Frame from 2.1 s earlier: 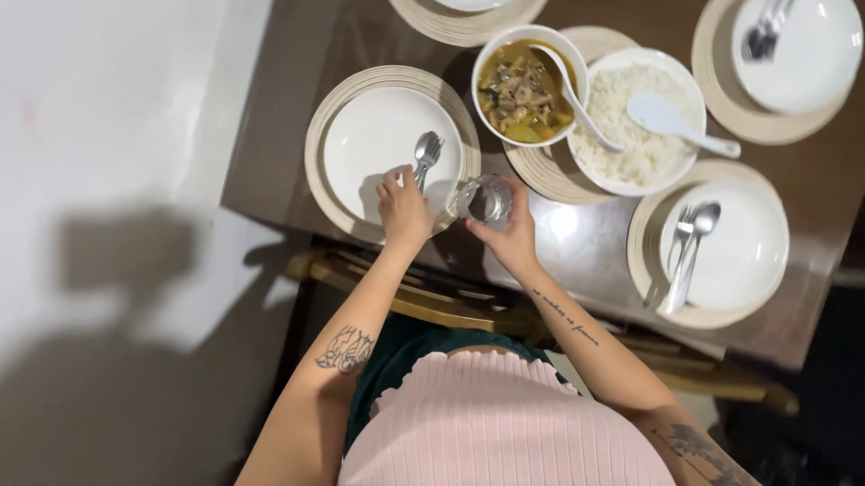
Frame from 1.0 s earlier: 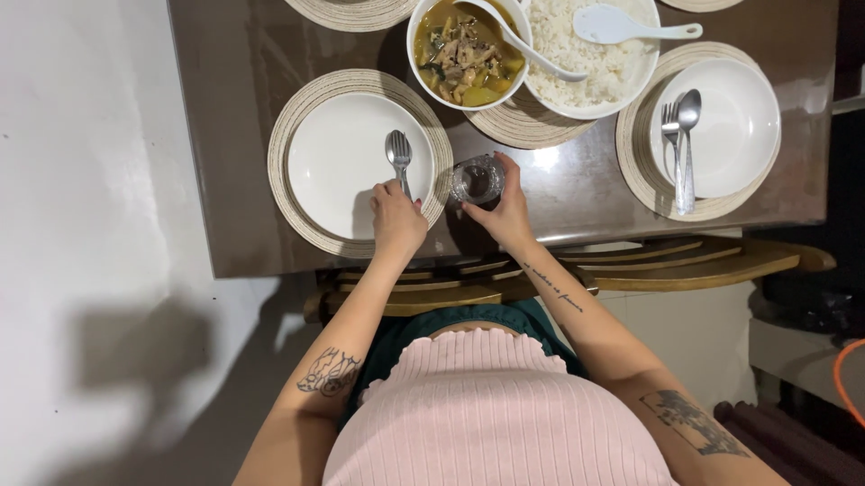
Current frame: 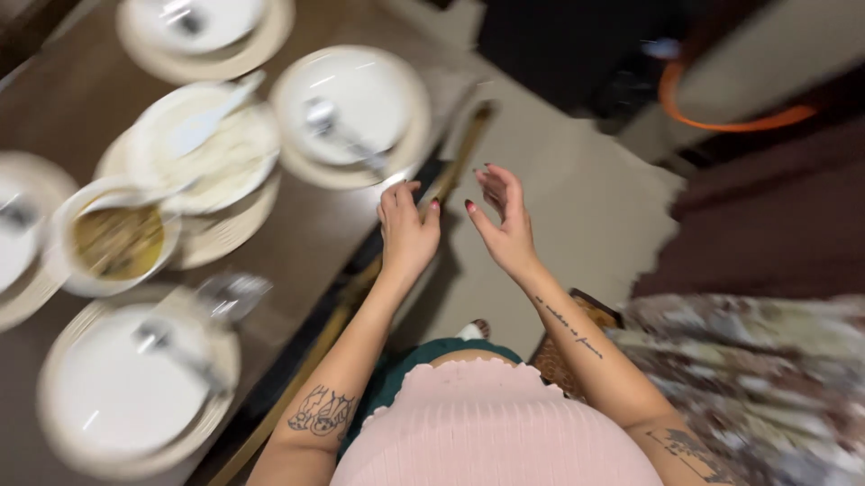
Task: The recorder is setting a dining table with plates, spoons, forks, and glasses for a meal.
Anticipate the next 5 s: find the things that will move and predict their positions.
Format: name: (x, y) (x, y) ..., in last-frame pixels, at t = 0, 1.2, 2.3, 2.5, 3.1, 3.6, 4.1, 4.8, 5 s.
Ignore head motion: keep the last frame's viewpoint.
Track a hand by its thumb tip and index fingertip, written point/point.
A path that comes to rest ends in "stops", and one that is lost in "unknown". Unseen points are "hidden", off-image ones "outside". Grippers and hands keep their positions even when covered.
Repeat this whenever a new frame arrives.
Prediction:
clear textured drinking glass: hidden hidden hidden outside outside outside outside (837, 409) (607, 289)
left hand: (432, 207)/(413, 184) outside outside outside outside outside outside outside/(747, 471) (602, 385)/(524, 328)
right hand: (469, 207)/(489, 169) outside outside outside outside outside outside (829, 389)/(795, 417) (645, 293)/(565, 279)

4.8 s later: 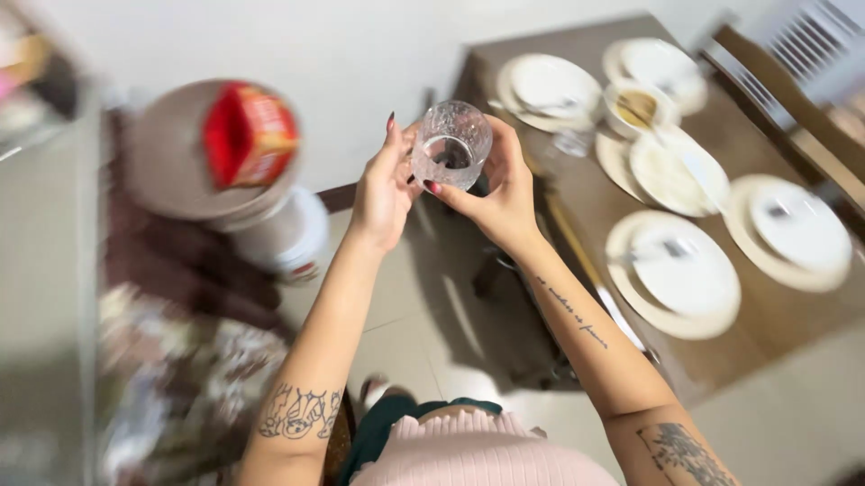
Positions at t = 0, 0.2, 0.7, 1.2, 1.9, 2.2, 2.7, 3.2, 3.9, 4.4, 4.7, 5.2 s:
clear textured drinking glass: (450, 146) (556, 141) (654, 212) (678, 243) (624, 188) (621, 194) (633, 189) (633, 189) hidden hidden hidden hidden
left hand: (388, 127)/(432, 119) (509, 108)/(545, 120) (637, 169)/(652, 204) (668, 202)/(676, 233) (610, 154)/(613, 186) (614, 161)/(612, 192) (673, 145)/(679, 167) (728, 292)/(724, 327) outside outside unknown
right hand: (432, 189)/(469, 118) (533, 172)/(578, 120) (626, 217)/(677, 213) (663, 238)/(709, 239) (612, 186)/(645, 178) (610, 190)/(646, 185) (643, 187)/(691, 189) (681, 321)/(714, 339) outside outside unknown

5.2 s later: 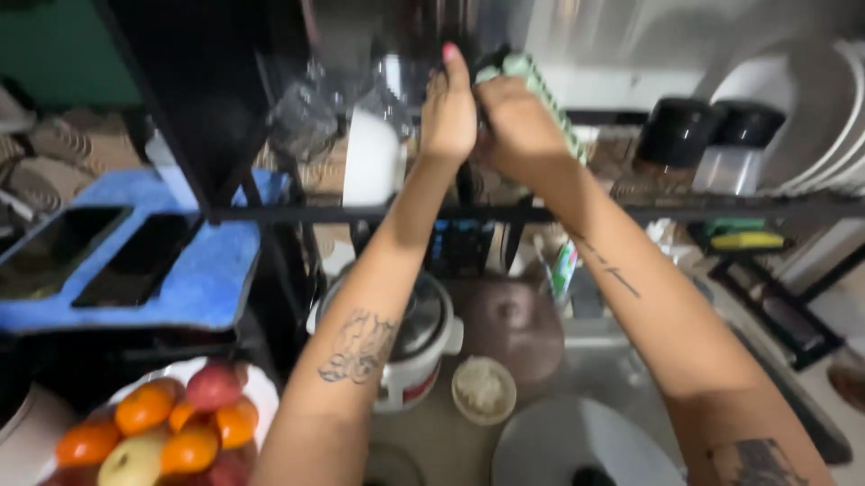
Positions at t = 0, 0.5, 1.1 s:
left hand: (451, 50)/(448, 60) (427, 65)/(423, 89) (428, 62)/(405, 85)
right hand: (478, 123)/(475, 91) (445, 115)/(443, 89) (478, 98)/(464, 26)

